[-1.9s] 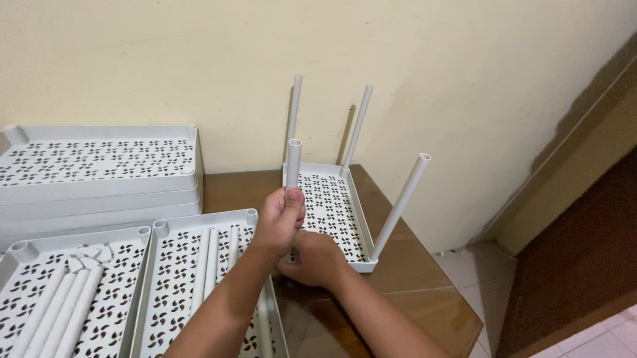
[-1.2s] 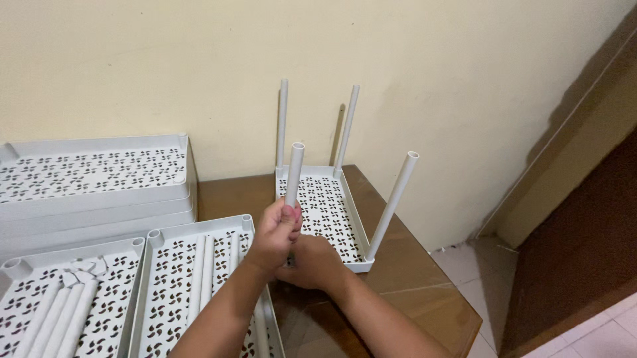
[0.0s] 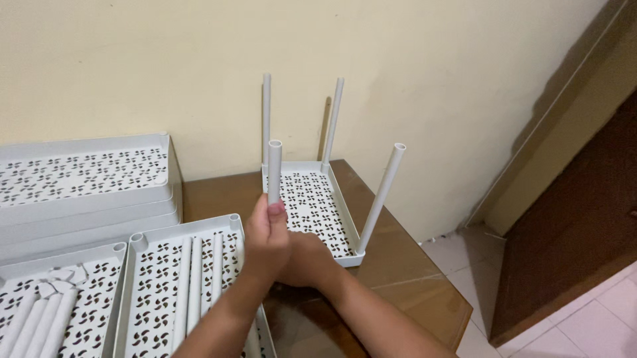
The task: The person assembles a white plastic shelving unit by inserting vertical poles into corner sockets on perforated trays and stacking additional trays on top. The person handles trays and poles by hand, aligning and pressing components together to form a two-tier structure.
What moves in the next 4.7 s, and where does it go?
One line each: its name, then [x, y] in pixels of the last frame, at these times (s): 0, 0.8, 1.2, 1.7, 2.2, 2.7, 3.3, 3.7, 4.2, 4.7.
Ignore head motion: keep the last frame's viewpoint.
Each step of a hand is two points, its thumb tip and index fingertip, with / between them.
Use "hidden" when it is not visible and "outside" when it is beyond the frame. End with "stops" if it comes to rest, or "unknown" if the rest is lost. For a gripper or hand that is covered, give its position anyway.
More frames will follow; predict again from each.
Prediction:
white perforated tray with upright poles: [309, 211] [309, 210] [306, 210] [308, 209] [307, 208] [304, 208] [305, 209] [304, 208] [298, 204] [296, 202]
white plastic pole: [274, 199] [275, 201] [271, 201] [271, 201] [270, 198] [270, 199] [270, 199] [271, 199] [268, 196] [261, 195]
left hand: [278, 202]/[284, 209] [279, 209]/[290, 217] [272, 209]/[282, 222] [283, 213]/[272, 207] [280, 212]/[278, 207] [277, 211]/[283, 218] [278, 212]/[284, 219] [279, 211]/[286, 218] [275, 207]/[277, 212] [269, 204]/[264, 200]
right hand: [266, 264]/[268, 249] [267, 261]/[272, 249] [268, 263]/[271, 252] [266, 268]/[260, 239] [266, 267]/[264, 243] [268, 268]/[271, 250] [270, 268]/[270, 251] [271, 268]/[269, 252] [268, 257]/[268, 247] [270, 264]/[273, 250]

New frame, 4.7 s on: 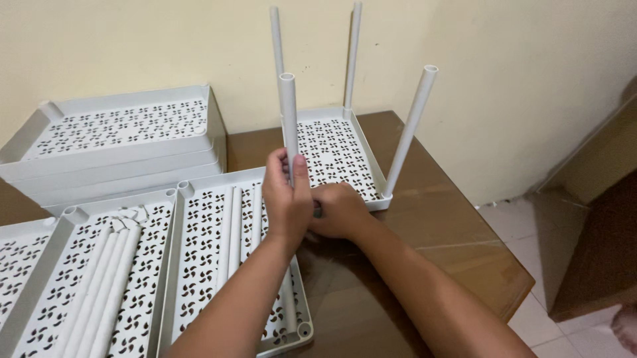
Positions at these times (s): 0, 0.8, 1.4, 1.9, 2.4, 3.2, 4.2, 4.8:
left hand: [300, 155]/[296, 152] [290, 160]/[301, 168] [290, 161]/[301, 168] [288, 158]/[302, 174] [292, 162]/[301, 167] [299, 163]/[297, 160] [295, 162]/[307, 177] [296, 163]/[307, 173]

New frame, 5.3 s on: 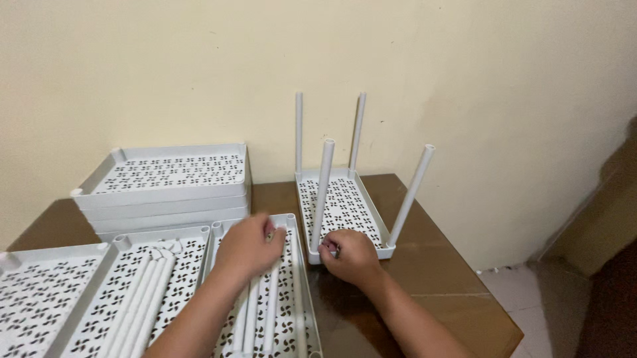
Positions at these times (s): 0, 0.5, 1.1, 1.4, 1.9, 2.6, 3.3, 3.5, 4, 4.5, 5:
white plastic pole: [242, 313] [242, 313] [219, 273] [227, 272] [247, 272] [194, 263] [188, 281] [195, 282] [200, 303] [213, 316] [209, 337]
white plastic pole: [252, 308] [252, 308] [261, 282] [268, 282] [287, 289] [286, 291] [290, 293] [287, 292] [282, 293] [265, 298] [235, 294]
white plastic pole: [271, 303] [271, 303] [271, 284] [276, 285] [293, 282] [303, 275] stops
left hand: [281, 231]/[268, 233] [269, 308]/[244, 299] [273, 312]/[257, 302] [275, 317]/[259, 305] [277, 330]/[281, 302] [222, 316]/[231, 292] [211, 328]/[216, 306] [218, 329]/[216, 308] [225, 307]/[229, 290] [235, 308]/[237, 291] [234, 285]/[235, 268]
right hand: [322, 248]/[328, 248] [294, 297]/[295, 284] [297, 301]/[288, 292] [297, 302]/[289, 292] [309, 294]/[301, 283] [303, 296]/[285, 284] [301, 313]/[286, 309] [299, 311]/[283, 307] [296, 313]/[277, 308] [276, 314]/[258, 306] [247, 320]/[233, 305]

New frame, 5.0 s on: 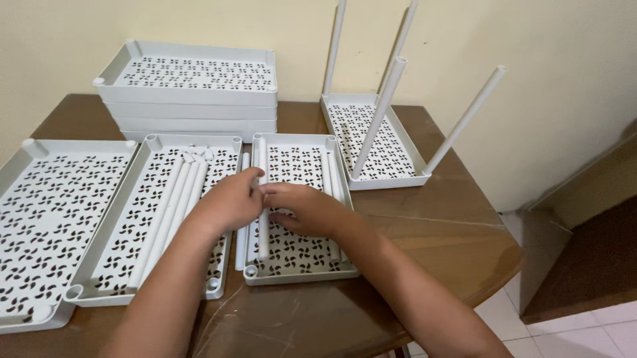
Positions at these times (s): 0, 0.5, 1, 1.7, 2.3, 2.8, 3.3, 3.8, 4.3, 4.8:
white plastic pole: [263, 199] [244, 203] [242, 208] [248, 193] [243, 234] stops
white plastic pole: [329, 194] [329, 194] [332, 205] [322, 207] [301, 190] [294, 186] [264, 190] [238, 203] [242, 205] [252, 191]
left hand: [261, 191]/[259, 177] [248, 199]/[256, 174] [248, 209]/[243, 201] [245, 215]/[241, 208] [315, 224]/[298, 206] [310, 220]/[292, 172] [272, 198]/[269, 188] [250, 212]/[246, 188] [255, 214]/[252, 196] [277, 213]/[264, 196]
right hand: [273, 223]/[261, 208] [270, 240]/[249, 218] [297, 217]/[299, 202] [316, 217]/[312, 197] [297, 198]/[307, 188] [292, 207]/[294, 192] [290, 212]/[286, 204] [285, 247]/[273, 221] [286, 248]/[271, 221] [295, 233]/[291, 210]

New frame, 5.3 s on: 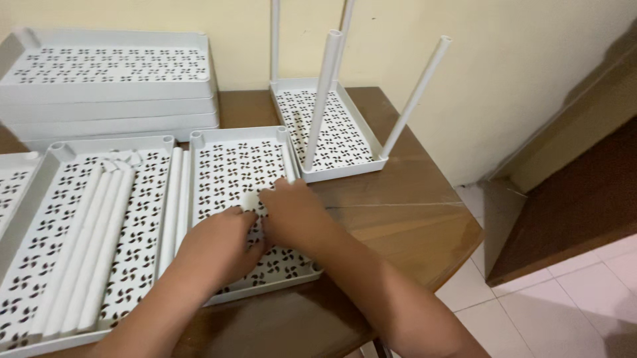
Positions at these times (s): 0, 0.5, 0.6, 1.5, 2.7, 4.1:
white plastic pole: [294, 189] [283, 195] [278, 194] [229, 183] [172, 216] [177, 213]
left hand: [264, 249]/[251, 229] [274, 247]/[256, 236] [274, 249]/[259, 233] [233, 229]/[231, 199] [177, 252]/[173, 227] [268, 306]/[277, 256]
right hand: [269, 223]/[264, 202] [262, 212]/[262, 199] [263, 221]/[262, 206] [239, 219]/[233, 196] [235, 250]/[222, 227] [270, 209]/[275, 207]

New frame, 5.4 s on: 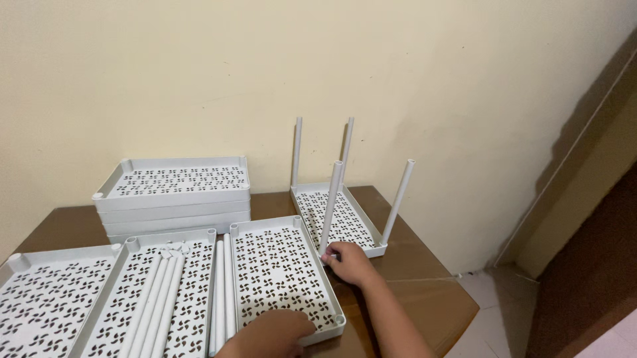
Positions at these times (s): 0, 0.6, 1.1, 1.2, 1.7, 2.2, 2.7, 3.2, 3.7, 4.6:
white perforated tray with upright poles: [335, 220] [341, 226] [348, 226] [351, 227] [359, 234] [345, 241] [323, 245] [314, 248] [304, 268] [304, 268]
white plastic pole: [330, 209] [330, 209] [330, 209] [330, 209] [336, 190] [324, 240] [304, 246] [286, 272] [269, 292] [269, 292]
white perforated tray: [280, 275] [280, 266] [282, 251] [284, 240] [280, 205] [267, 173] [280, 152] [296, 149] [303, 144] [305, 149]
left hand: [295, 351]/[303, 337] [296, 326]/[294, 321] [289, 325]/[289, 318] [290, 321]/[289, 315] [287, 279]/[295, 263] [280, 235]/[289, 223] [286, 206]/[299, 191] [303, 198]/[314, 191] [308, 197]/[316, 189] [291, 173]/[293, 152]
right hand: [323, 258]/[328, 256] [328, 264]/[331, 260] [323, 271]/[324, 258] [326, 264]/[322, 261] [318, 267]/[325, 266] [310, 277]/[319, 280] [286, 288]/[294, 289] [271, 298]/[280, 296] [373, 186]/[377, 169] [367, 167]/[349, 176]

